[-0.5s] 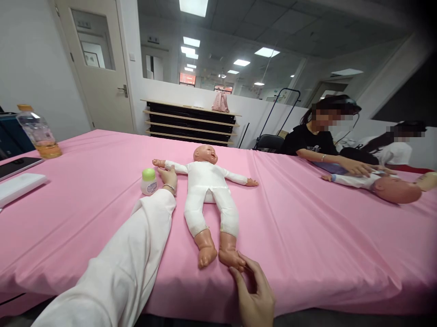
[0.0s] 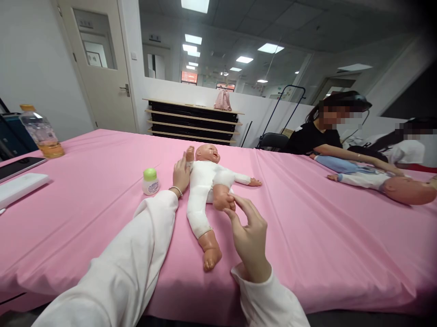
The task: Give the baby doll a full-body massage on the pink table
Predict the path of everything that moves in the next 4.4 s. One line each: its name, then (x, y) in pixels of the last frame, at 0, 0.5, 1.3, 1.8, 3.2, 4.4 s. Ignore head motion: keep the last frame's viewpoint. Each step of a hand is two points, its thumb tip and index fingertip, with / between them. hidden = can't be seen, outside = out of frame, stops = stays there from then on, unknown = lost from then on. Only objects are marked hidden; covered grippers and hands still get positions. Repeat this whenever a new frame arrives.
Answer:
left hand: (188, 166)/(185, 152) (201, 174)/(205, 164) (171, 165)/(157, 163) (173, 165)/(156, 161) (170, 171)/(157, 164) (214, 271)/(218, 242)
right hand: (230, 208)/(227, 198) (203, 204)/(194, 200) (238, 262)/(238, 253) (234, 266)/(235, 257) (246, 272)/(241, 256) (249, 236)/(249, 225)

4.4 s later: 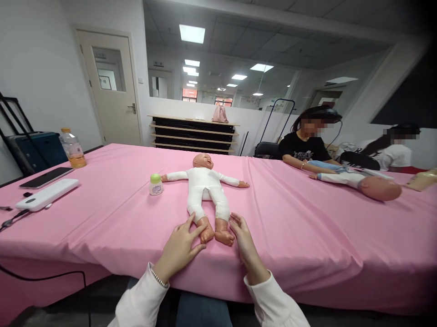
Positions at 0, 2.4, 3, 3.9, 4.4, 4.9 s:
baby doll with white cloth body: (205, 184) (204, 190) (207, 177) (209, 175) (209, 177) (204, 191)
right hand: (229, 219)/(232, 213) (247, 178)/(247, 173) (202, 172)/(200, 167) (217, 162)/(216, 158) (216, 164)/(215, 161) (248, 181)/(246, 175)

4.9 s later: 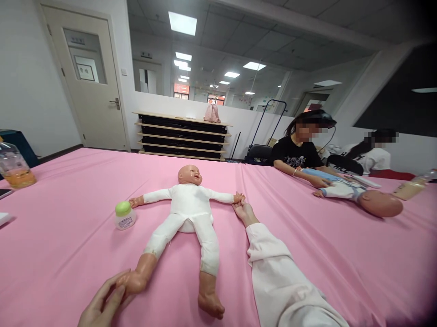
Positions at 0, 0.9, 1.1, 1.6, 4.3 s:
right hand: (241, 198)/(240, 191) (201, 179)/(200, 175) (235, 182)/(233, 179) (229, 176)/(228, 174) (238, 195)/(235, 192)

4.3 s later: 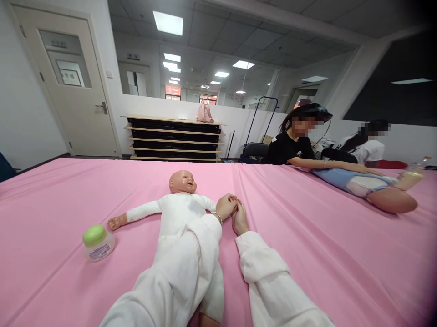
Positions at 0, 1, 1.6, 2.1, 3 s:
left hand: (201, 178)/(201, 174) (206, 179)/(205, 178) (165, 202)/(169, 192) (124, 204)/(120, 202) (118, 202)/(113, 201)
right hand: (236, 201)/(233, 198) (237, 198)/(231, 198) (235, 206)/(235, 201) (181, 185)/(173, 184) (117, 200)/(116, 208)

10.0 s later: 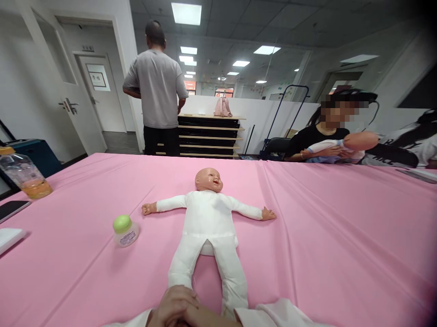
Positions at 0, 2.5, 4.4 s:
left hand: outside/(187, 303) outside/(291, 322) outside
right hand: outside outside/(293, 295) unknown

